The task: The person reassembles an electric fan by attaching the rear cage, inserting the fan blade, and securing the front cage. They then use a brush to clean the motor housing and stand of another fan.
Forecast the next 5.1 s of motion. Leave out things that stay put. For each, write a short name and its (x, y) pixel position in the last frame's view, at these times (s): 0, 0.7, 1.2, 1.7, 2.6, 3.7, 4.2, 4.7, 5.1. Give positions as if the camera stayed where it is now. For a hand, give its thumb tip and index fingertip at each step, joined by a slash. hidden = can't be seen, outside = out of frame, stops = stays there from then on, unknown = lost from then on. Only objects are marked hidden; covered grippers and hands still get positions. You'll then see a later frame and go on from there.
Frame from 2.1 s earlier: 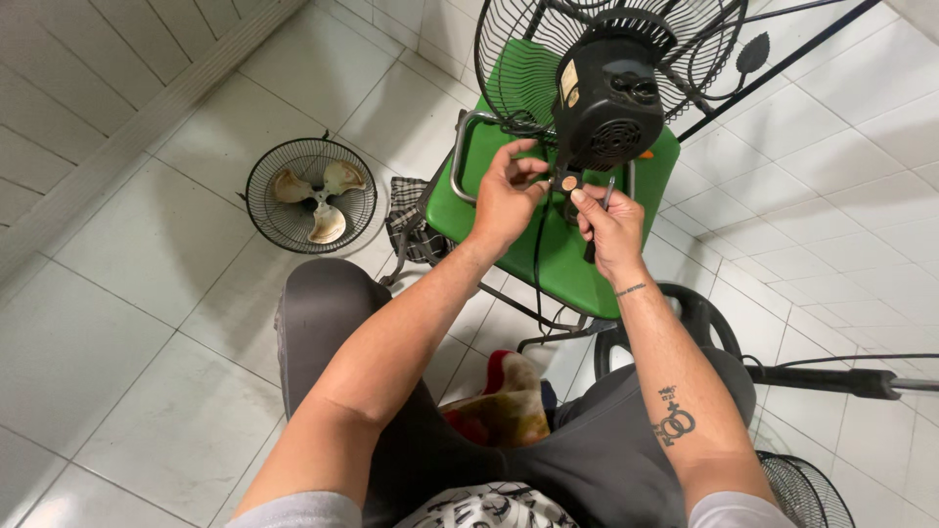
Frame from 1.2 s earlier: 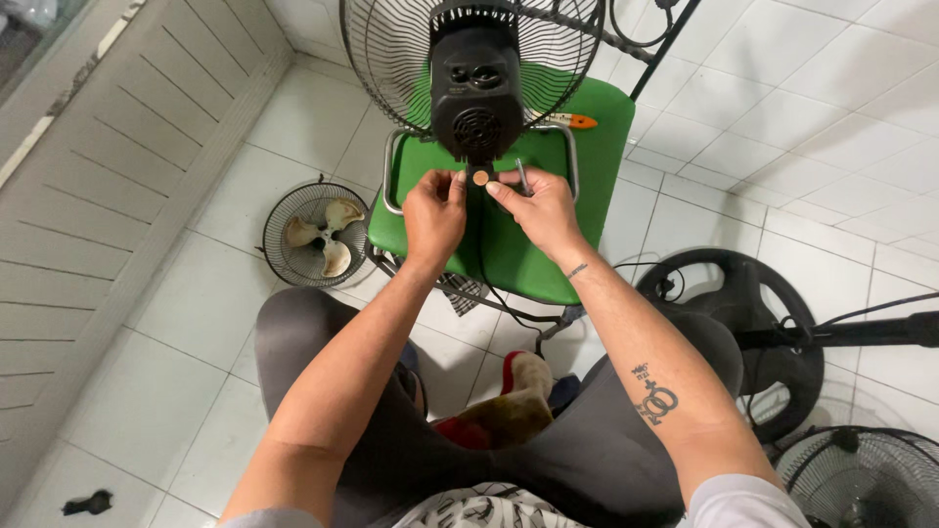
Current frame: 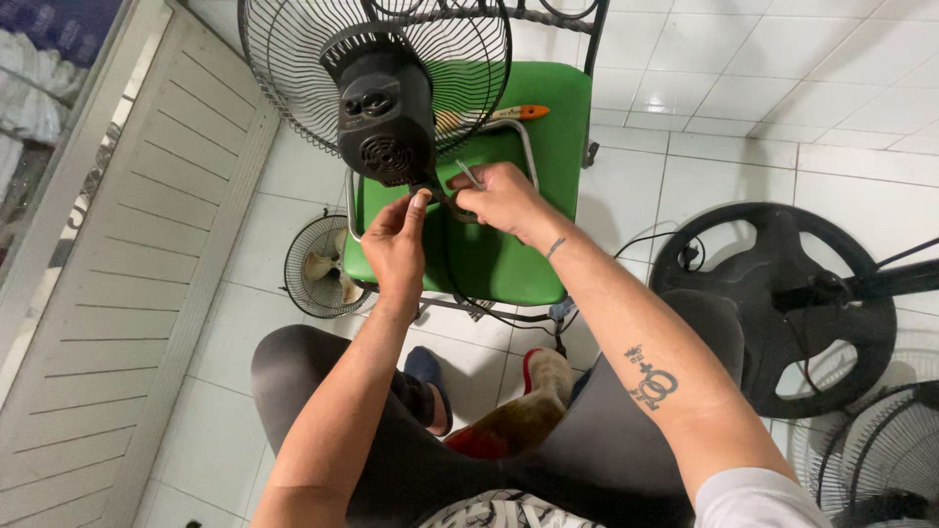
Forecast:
black-handled screwdriver: (472, 177) (476, 198) (468, 193) (474, 193) (479, 193) (480, 188) (475, 190) (472, 188) (477, 179)
right hand: (458, 197)/(451, 189) (478, 209)/(458, 197) (469, 210)/(461, 189) (476, 210)/(486, 185) (467, 209)/(466, 179) (471, 196)/(477, 168) (467, 200)/(474, 173) (464, 196)/(467, 181) (477, 189)/(478, 171)

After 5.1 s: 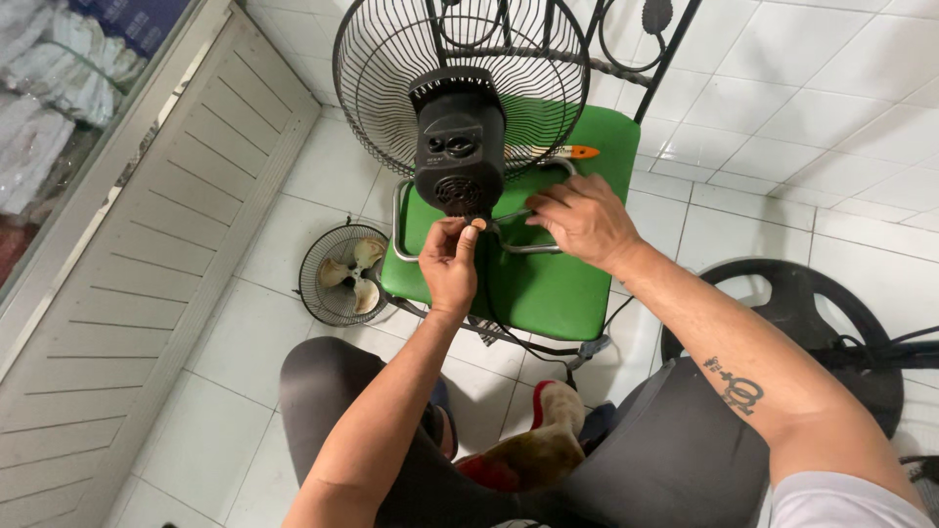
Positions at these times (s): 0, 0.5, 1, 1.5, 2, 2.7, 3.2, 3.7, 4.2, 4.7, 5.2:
black fan with rear cage and metal stand: (461, 136) (467, 133) (455, 138) (462, 132) (465, 134) (460, 133) (470, 130) (456, 118) (453, 128) (475, 129) (460, 143)
black-handled screwdriver: (533, 213) (540, 217) (529, 216) (531, 211) (535, 212) (536, 214) (544, 217) (576, 29) (561, 162) (575, 176) (564, 194)
left hand: (473, 228)/(468, 226) (476, 225)/(466, 220) (471, 227)/(446, 207) (465, 223)/(459, 209) (460, 228)/(464, 221) (457, 228)/(462, 224) (466, 229)/(467, 219) (495, 198)/(480, 191) (458, 192)/(462, 159) (473, 194)/(469, 177) (465, 199)/(452, 177)
right hand: (531, 222)/(535, 206) (533, 230)/(536, 208) (527, 228)/(530, 213) (531, 221)/(533, 203) (532, 226)/(536, 203) (530, 229)/(541, 211) (540, 234)/(543, 221) (547, 37)/(548, 43) (527, 171)/(548, 164) (536, 181)/(562, 148) (524, 204)/(540, 152)

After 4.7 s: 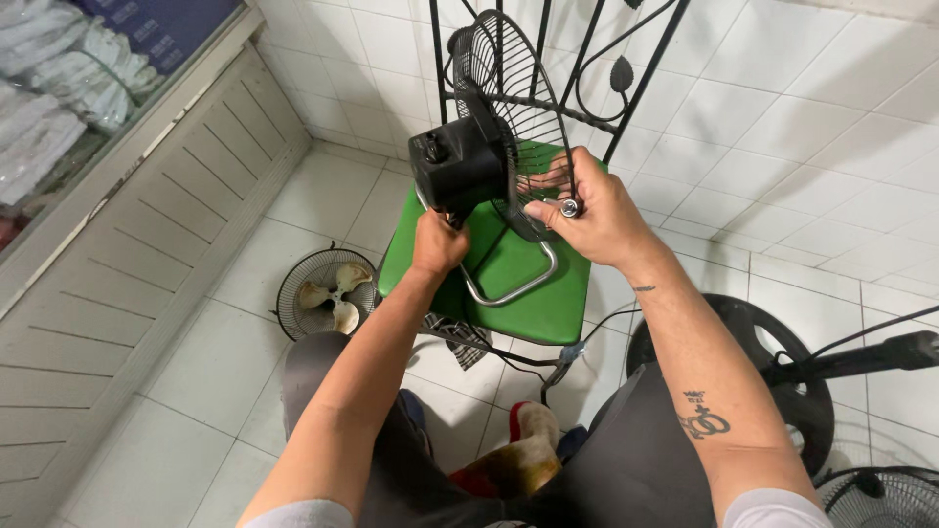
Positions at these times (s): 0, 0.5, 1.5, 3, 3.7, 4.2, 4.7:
black fan with rear cage and metal stand: (477, 158) (464, 168) (449, 165) (508, 180) (509, 183) (491, 188) (474, 191)
black-handled screwdriver: (563, 207) (555, 220) (617, 206) (598, 207) (584, 207) (632, 202) (600, 156)
left hand: (463, 221)/(461, 206) (456, 225)/(446, 203) (448, 221)/(447, 210) (494, 251)/(508, 193) (486, 182)/(491, 158) (353, 218)/(380, 182) (371, 190)/(410, 202)
right hand: (529, 208)/(554, 182) (518, 226)/(536, 182) (588, 195)/(576, 196) (577, 214)/(584, 226) (575, 214)/(582, 210) (614, 199)/(611, 210) (600, 165)/(575, 186)

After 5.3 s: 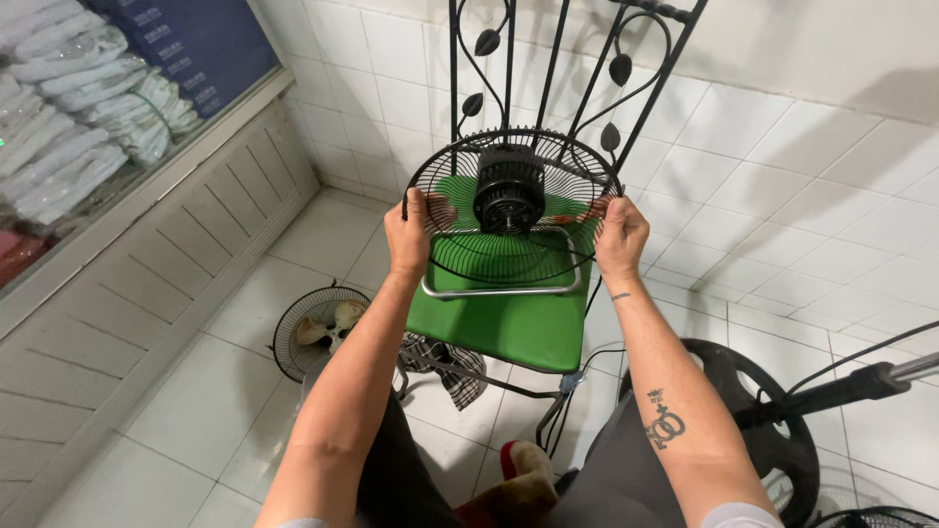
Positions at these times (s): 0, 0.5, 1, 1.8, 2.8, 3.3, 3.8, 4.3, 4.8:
black fan with rear cage and metal stand: (511, 195) (508, 193) (509, 186) (508, 190) (514, 210) (504, 239) (504, 231) (481, 231) (481, 231)
black-handled screwdriver: (618, 192) (614, 200) (612, 209) (611, 211) (614, 176) (618, 184) (622, 191) (641, 193) (337, 305)
left hand: (413, 189)/(443, 201) (406, 188)/(428, 186) (407, 190)/(434, 187) (404, 190)/(436, 191) (419, 180)/(443, 198) (434, 215)/(442, 219) (414, 201)/(416, 207) (357, 203)/(357, 206) (265, 284)/(256, 279)
right hand: (619, 202)/(599, 218) (605, 207)/(598, 213) (595, 197)/(594, 208) (596, 202)/(596, 210) (616, 183)/(602, 211) (583, 202)/(579, 228) (606, 184)/(610, 208) (611, 180)/(622, 186) (327, 315)/(336, 313)

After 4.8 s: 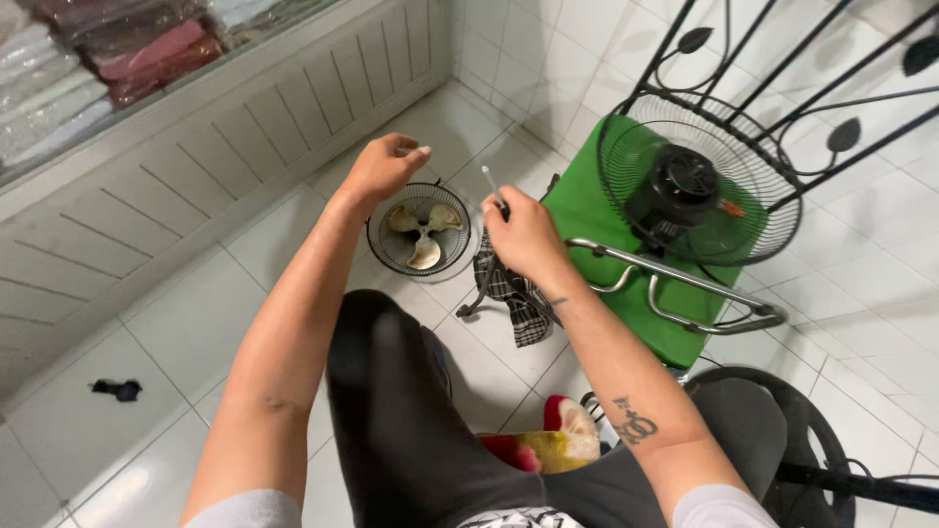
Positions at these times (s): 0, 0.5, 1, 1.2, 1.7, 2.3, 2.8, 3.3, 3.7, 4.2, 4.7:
black-handled screwdriver: (499, 201) (458, 251) (455, 232) (454, 223) (449, 198) (891, 126) (791, 182) (787, 169) (783, 166) (773, 173) (767, 170)
stained three-wing metal fan blade: (424, 230) (424, 230) (427, 212) (426, 213) (410, 134) (709, 79) (757, 96) (765, 68) (772, 63) (763, 69) (762, 68)
left hand: (425, 152)/(412, 143) (407, 237)/(402, 231) (421, 265)/(417, 260) (418, 266)/(413, 263) (400, 189)/(404, 186) (597, 95)/(607, 98) (644, 126)/(633, 112) (662, 171)/(654, 111) (660, 171)/(659, 110) (654, 174)/(649, 116) (652, 164)/(643, 111)
right hand: (487, 207)/(492, 209) (456, 252)/(460, 259) (446, 257)/(455, 260) (444, 258)/(445, 264) (431, 197)/(434, 204) (838, 100)/(864, 92) (761, 179)/(758, 177) (756, 167)/(752, 160) (754, 167)/(752, 150) (748, 169)/(752, 154) (746, 165)/(751, 155)

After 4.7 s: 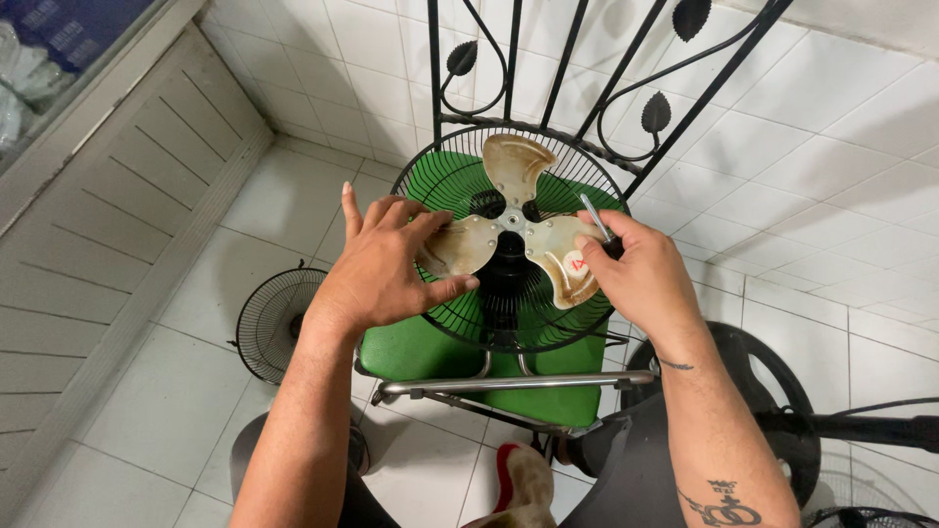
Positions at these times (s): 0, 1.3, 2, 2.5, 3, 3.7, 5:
black-handled screwdriver: (606, 236) (548, 249) (530, 245) (584, 258) (565, 248) (563, 250) (556, 243)
stained three-wing metal fan blade: (512, 219) (509, 220) (505, 221) (493, 262) (487, 264) (484, 285) (490, 246)
left hand: (474, 290)/(444, 218) (508, 278)/(496, 209) (503, 248)/(506, 215) (460, 319)/(422, 227) (376, 314)/(341, 265) (350, 316)/(325, 277) (436, 278)/(406, 223)
right hand: (581, 243)/(584, 218) (537, 275)/(528, 222) (523, 274)/(507, 233) (554, 279)/(572, 246) (553, 263)/(562, 217) (525, 272)/(534, 236) (529, 269)/(549, 257)

